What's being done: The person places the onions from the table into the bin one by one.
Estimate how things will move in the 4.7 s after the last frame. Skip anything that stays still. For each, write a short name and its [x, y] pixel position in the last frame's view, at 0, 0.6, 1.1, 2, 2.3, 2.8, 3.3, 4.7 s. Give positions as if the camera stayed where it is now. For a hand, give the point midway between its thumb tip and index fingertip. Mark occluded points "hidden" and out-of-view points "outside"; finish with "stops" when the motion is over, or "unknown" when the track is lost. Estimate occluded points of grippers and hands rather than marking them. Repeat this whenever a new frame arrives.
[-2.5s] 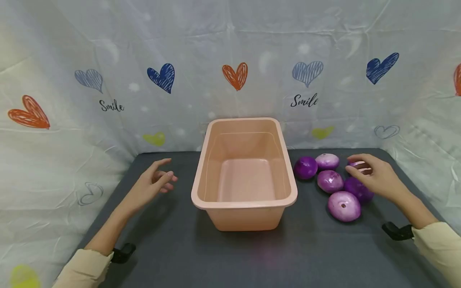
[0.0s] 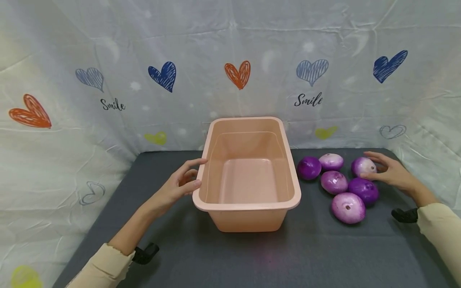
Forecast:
purple and white onion: [363, 168] [364, 168] [370, 166] [352, 149] [338, 144] [320, 136] [298, 128] [253, 201]
right hand: [345, 163] [346, 164] [351, 160] [336, 145] [323, 140] [304, 131] [283, 124] [303, 140]

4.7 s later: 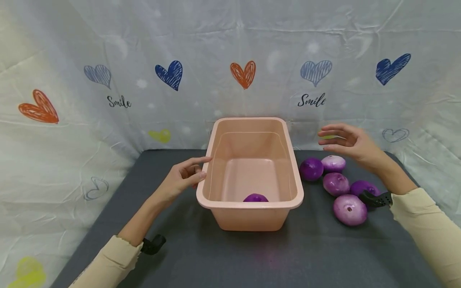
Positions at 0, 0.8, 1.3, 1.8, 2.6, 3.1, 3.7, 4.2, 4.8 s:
dark purple onion with a pale side: [364, 193] [364, 193] [364, 193] [364, 193] [364, 193] [366, 194] [369, 192] [379, 177] [366, 159]
right hand: [307, 139] [355, 157] [367, 170] [366, 177] [350, 184] [345, 186] [349, 184] [358, 169] [348, 152]

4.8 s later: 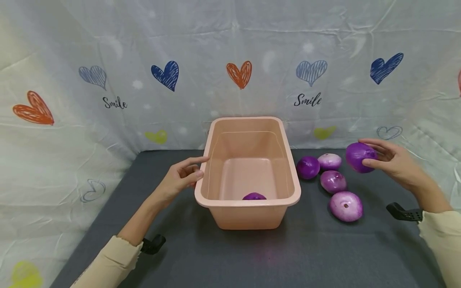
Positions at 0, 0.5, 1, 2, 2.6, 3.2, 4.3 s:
dark purple onion with a pale side: [361, 158] [338, 146] [316, 139] [274, 142] [232, 179] stops
right hand: [343, 151] [321, 141] [298, 135] [260, 137] [276, 139] [315, 151] [338, 187]

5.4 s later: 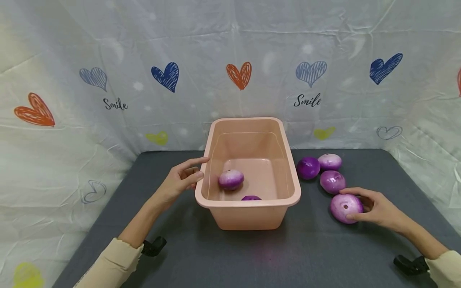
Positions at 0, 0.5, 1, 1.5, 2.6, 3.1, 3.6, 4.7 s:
large pale purple onion: [346, 208] [348, 201] [350, 180] [341, 167] [320, 145] [309, 138] [291, 132] [258, 188]
right hand: [327, 202] [328, 194] [333, 176] [324, 160] [303, 141] [292, 133] [275, 128] [274, 131]

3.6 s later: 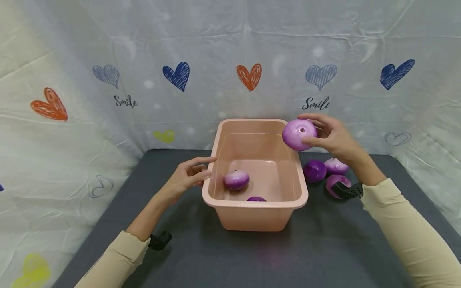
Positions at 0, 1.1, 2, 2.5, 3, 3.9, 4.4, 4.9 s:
large pale purple onion: [300, 134] [264, 189] stops
right hand: [284, 130] [283, 133] [322, 148] [335, 158] [338, 165] [330, 180] [320, 181] [318, 183]

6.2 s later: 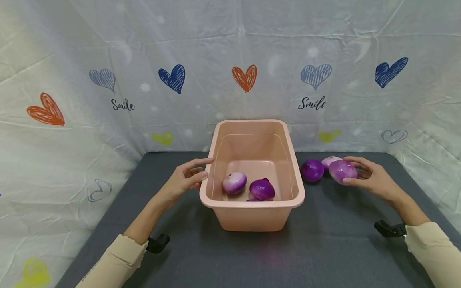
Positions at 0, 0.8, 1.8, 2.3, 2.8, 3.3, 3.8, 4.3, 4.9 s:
glossy mauve onion: [343, 172] [334, 151] [304, 133] [289, 130] [275, 131] [261, 164] stops
right hand: [326, 168] [317, 147] [289, 132] [275, 130] [261, 130] [263, 132] [283, 137] [309, 145] [331, 158]

